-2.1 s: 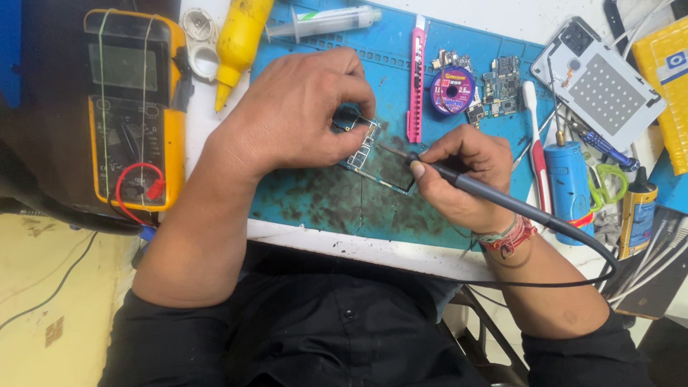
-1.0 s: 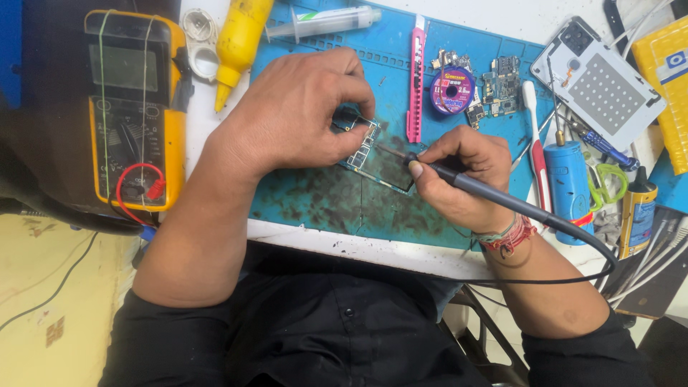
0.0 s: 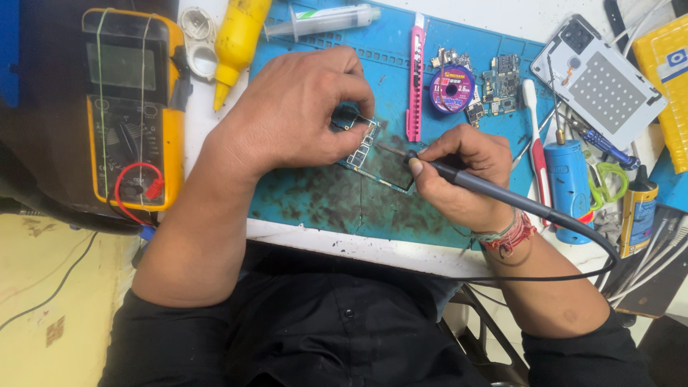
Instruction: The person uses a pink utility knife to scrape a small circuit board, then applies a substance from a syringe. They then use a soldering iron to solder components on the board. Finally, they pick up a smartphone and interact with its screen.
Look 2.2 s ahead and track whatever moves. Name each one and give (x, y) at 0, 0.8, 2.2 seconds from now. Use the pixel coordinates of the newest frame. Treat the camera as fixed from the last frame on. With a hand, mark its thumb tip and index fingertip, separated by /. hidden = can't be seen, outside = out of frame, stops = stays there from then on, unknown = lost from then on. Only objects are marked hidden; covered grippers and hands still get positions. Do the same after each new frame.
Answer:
grey soldering iron: (475, 183) (475, 180) (480, 158)
right hand: (416, 163)/(430, 161) (415, 161)/(430, 159) (435, 118)/(450, 119)

